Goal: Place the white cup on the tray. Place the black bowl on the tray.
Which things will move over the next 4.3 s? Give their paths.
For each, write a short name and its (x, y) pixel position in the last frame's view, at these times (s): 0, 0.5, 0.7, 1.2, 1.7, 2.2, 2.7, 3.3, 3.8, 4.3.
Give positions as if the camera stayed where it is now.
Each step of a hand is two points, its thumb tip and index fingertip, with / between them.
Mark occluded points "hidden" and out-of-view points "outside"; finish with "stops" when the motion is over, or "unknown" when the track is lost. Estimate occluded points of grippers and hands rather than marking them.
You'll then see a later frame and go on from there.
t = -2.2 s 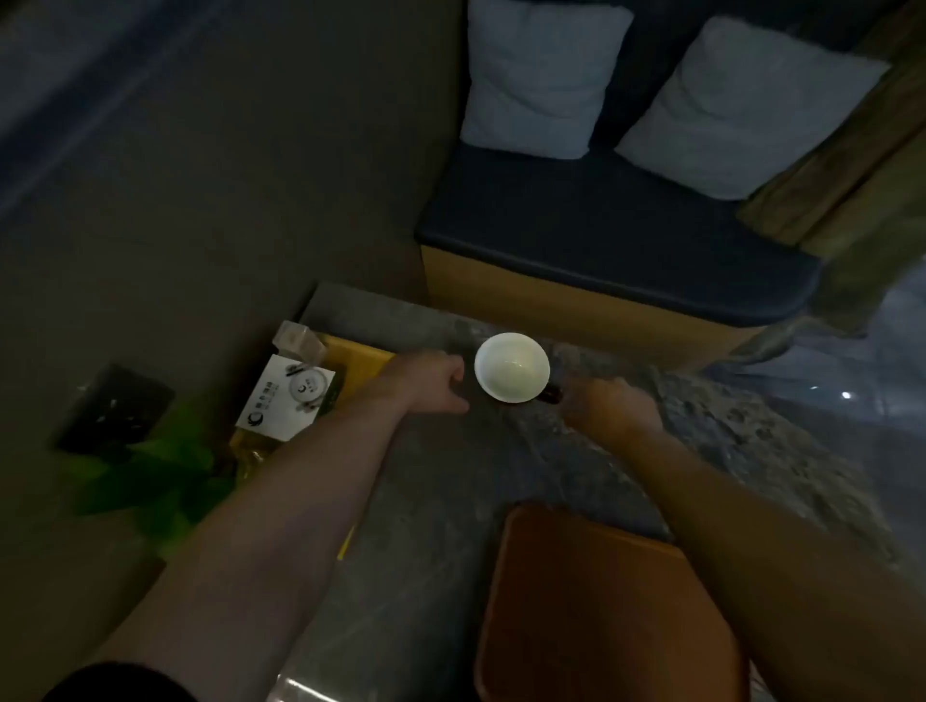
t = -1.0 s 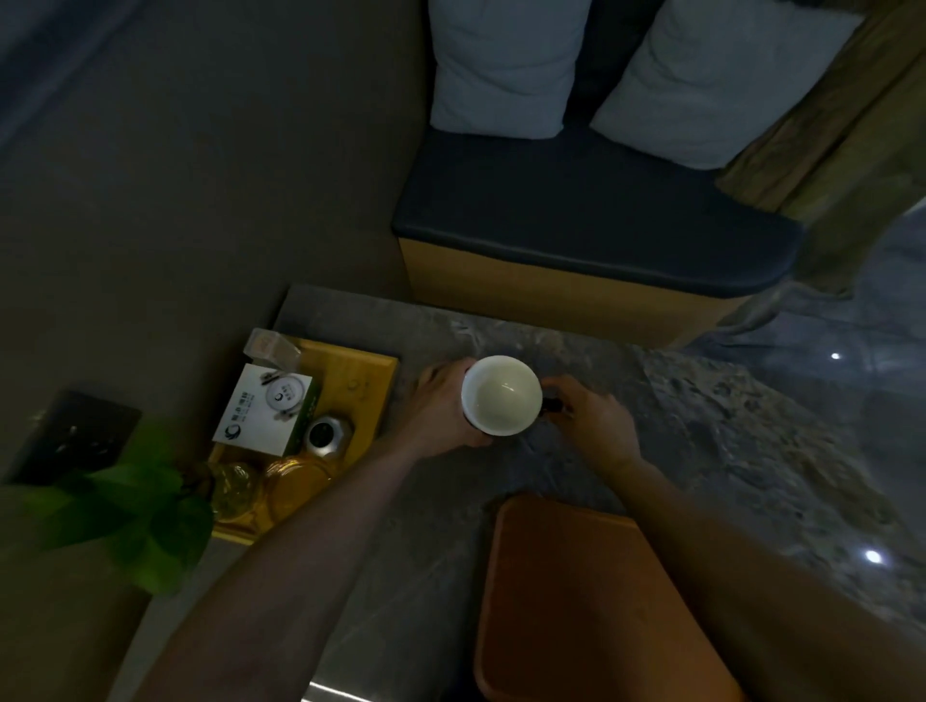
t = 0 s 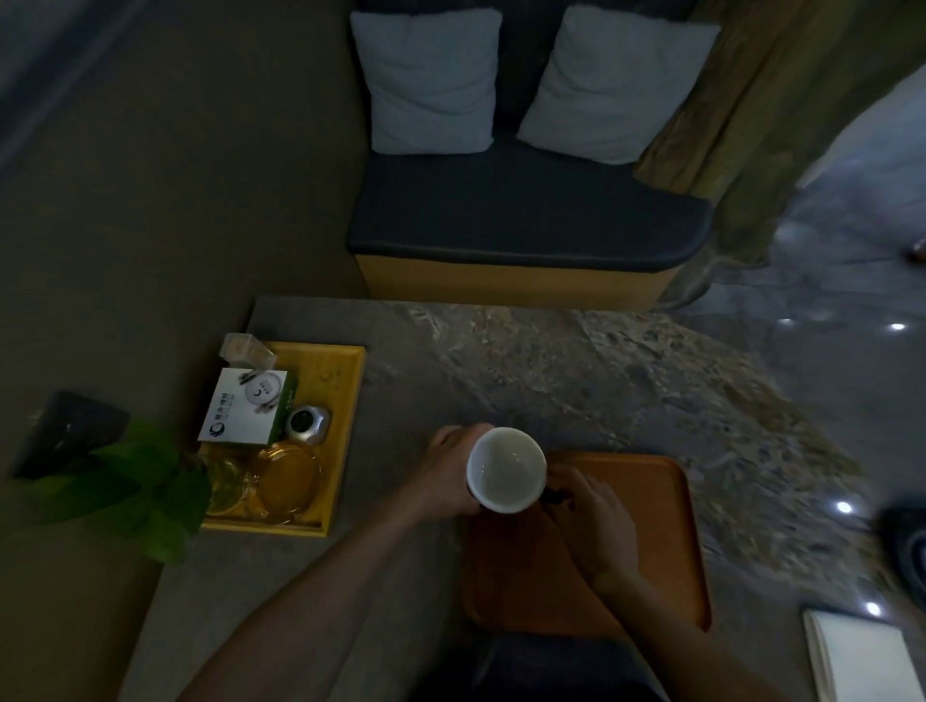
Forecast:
shallow black bowl: (909, 554) (909, 554) (909, 554) (909, 554) (909, 554) (909, 554) (909, 554) (909, 554) (909, 554) (923, 570)
left hand: (499, 508)/(498, 431) (499, 500)/(493, 425) (498, 498)/(477, 425) (490, 535)/(476, 531) (662, 659)/(639, 607) outside/(790, 682) (865, 654)/(837, 614) (912, 591)/(875, 552) (915, 594)/(879, 509) outside/(908, 507)
right hand: (542, 508)/(542, 475) (536, 516)/(541, 481) (535, 515)/(542, 478) (589, 552)/(595, 530) outside/(837, 684) outside outside outside outside outside

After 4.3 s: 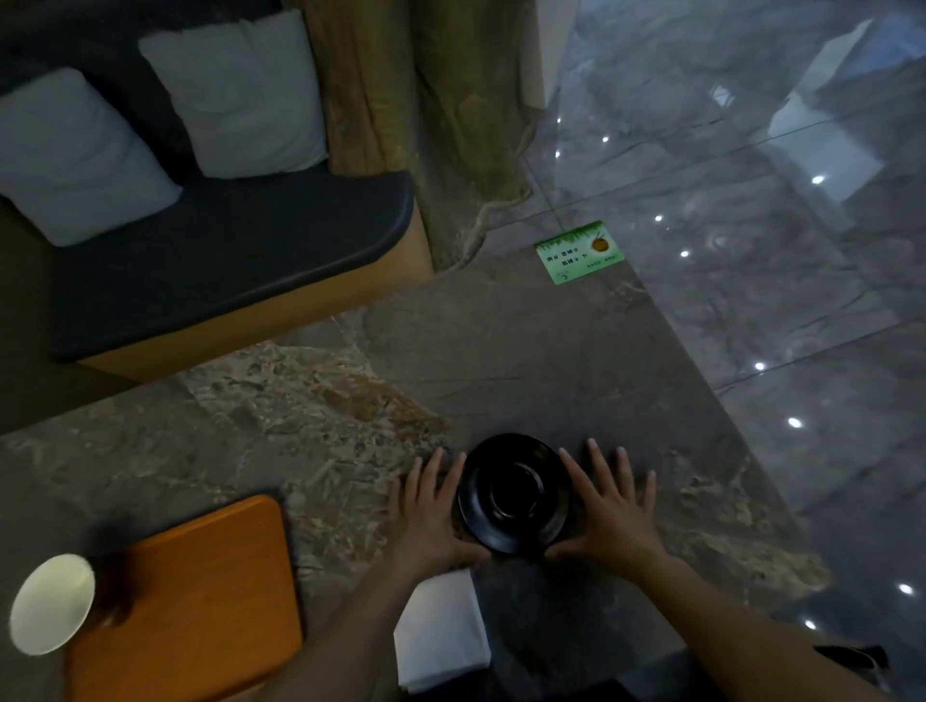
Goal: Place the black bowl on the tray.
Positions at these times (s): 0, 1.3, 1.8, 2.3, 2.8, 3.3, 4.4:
shallow black bowl: (514, 494) (452, 508) (323, 560) (212, 627) (210, 636) (222, 612) (214, 606)
left hand: (491, 551)/(456, 454) (445, 583)/(389, 475) (314, 638)/(259, 531) outside/(153, 590) outside/(140, 609) (205, 693)/(150, 596) (200, 673)/(146, 603)
right hand: (546, 555)/(571, 449) (485, 575)/(496, 449) (343, 640)/(350, 494) outside/(244, 554) outside/(244, 562) (247, 665)/(252, 543) (232, 663)/(273, 567)

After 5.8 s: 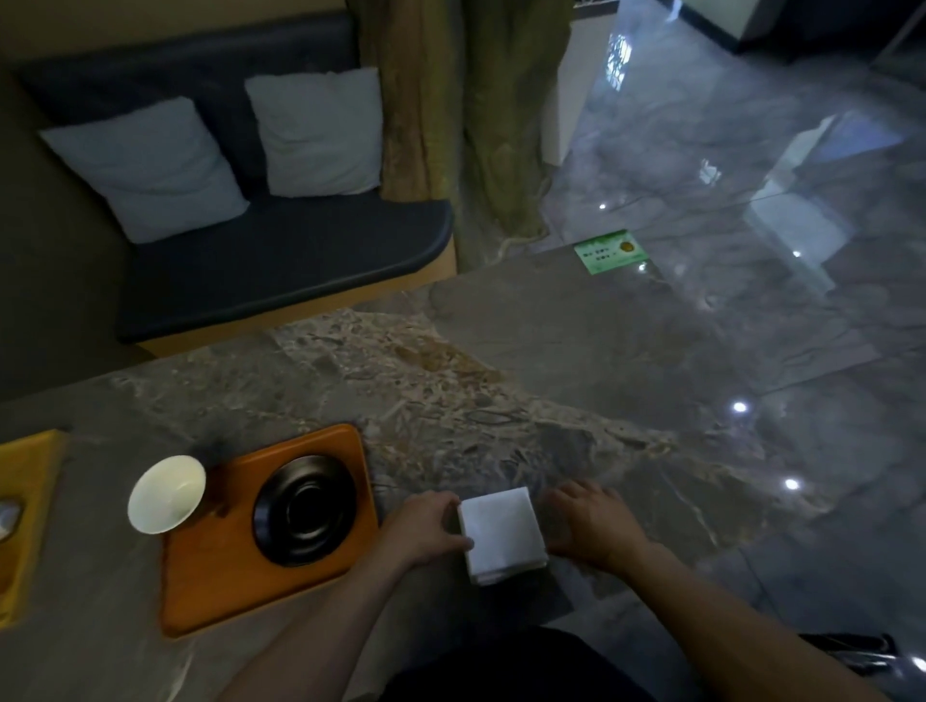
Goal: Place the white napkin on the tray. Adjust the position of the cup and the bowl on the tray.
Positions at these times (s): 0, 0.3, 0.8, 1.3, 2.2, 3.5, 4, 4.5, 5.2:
folded white napkin: (502, 534) (503, 534) (503, 536) (504, 544) (360, 551) (191, 582) stops
left hand: (477, 541)/(465, 508) (478, 532)/(464, 498) (473, 531)/(462, 499) (473, 538)/(464, 518) (316, 536)/(300, 523) (156, 606)/(151, 567) (173, 588)/(160, 556) (183, 598)/(157, 558) (137, 540)/(133, 467)
right hand: (543, 540)/(539, 490) (527, 545)/(516, 477) (525, 542)/(514, 486) (527, 532)/(532, 519) (380, 508)/(380, 495) (213, 593)/(226, 529) (216, 584)/(236, 520) (206, 593)/(225, 532) (174, 536)/(195, 465)

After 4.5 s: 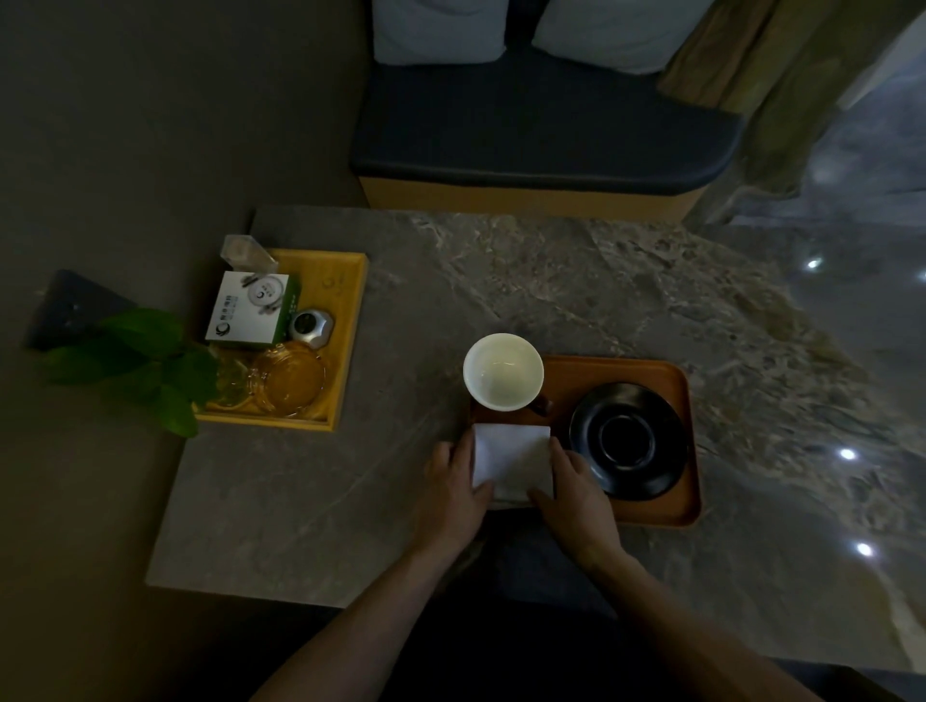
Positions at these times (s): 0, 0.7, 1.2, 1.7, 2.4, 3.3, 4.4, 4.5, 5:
left hand: (494, 477)/(469, 427) (473, 408)/(471, 330) (487, 409)/(488, 332) (515, 419)/(484, 352) (505, 423)/(502, 339) (506, 420)/(498, 338) stops
right hand: (528, 485)/(547, 432) (518, 421)/(545, 355) (502, 416)/(537, 354) (516, 412)/(535, 341) (520, 420)/(533, 342) (571, 372)/(555, 368) (578, 382)/(568, 370) stops

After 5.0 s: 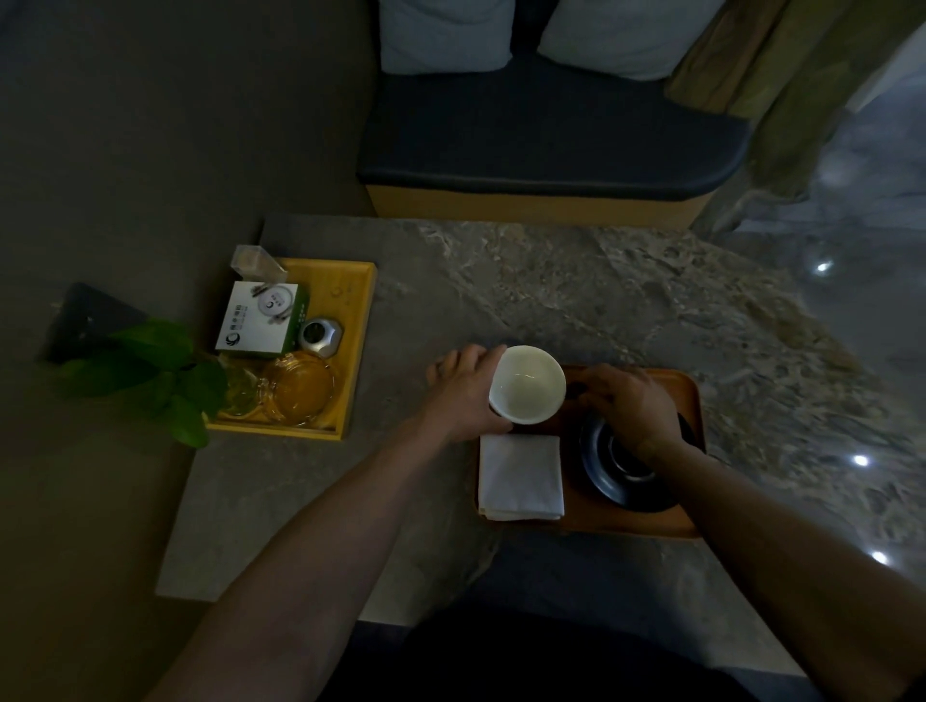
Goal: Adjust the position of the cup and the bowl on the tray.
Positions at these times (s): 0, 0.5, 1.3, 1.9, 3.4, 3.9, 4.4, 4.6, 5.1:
shallow black bowl: (632, 462) (632, 462) (685, 458) (670, 448) (643, 447) (639, 449) stops
left hand: (510, 424)/(500, 345) (515, 456)/(480, 409) (597, 493)/(576, 428) (604, 494)/(573, 417) (600, 487)/(568, 414) (599, 484)/(568, 412) (596, 486)/(567, 415) (589, 488)/(561, 424) (563, 508)/(537, 447)
right hand: (586, 393)/(575, 378) (632, 453)/(647, 416) (683, 503)/(701, 420) (676, 502)/(696, 422) (668, 503)/(691, 423) (665, 503)/(690, 423) (666, 500)/(692, 422) (672, 492)/(692, 424) (670, 488)/(681, 436)

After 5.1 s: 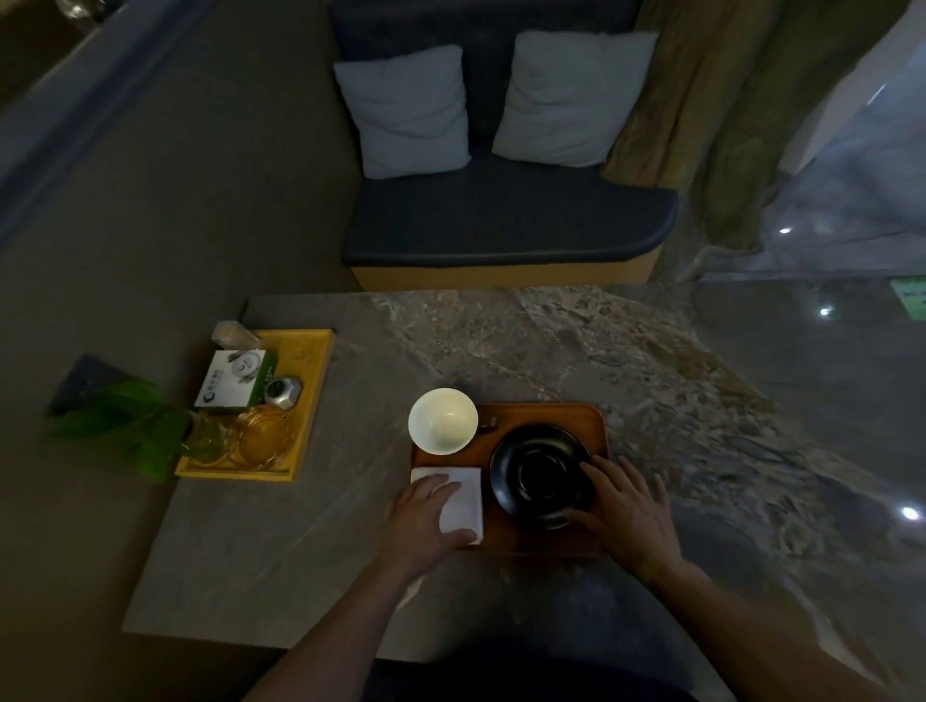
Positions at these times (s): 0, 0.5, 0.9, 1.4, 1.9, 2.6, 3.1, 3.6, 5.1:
left hand: (473, 529)/(456, 476) (413, 536)/(414, 498) (400, 554)/(405, 505) (420, 540)/(422, 495) (420, 537)/(422, 497) (423, 534)/(430, 469) (422, 538)/(431, 480) (425, 533)/(430, 484) (422, 536)/(430, 493)
right hand: (563, 504)/(580, 460) (498, 527)/(510, 493) (467, 550)/(478, 508) (471, 563)/(471, 517) (478, 559)/(472, 515) (452, 531)/(459, 451) (459, 532)/(459, 460) stops

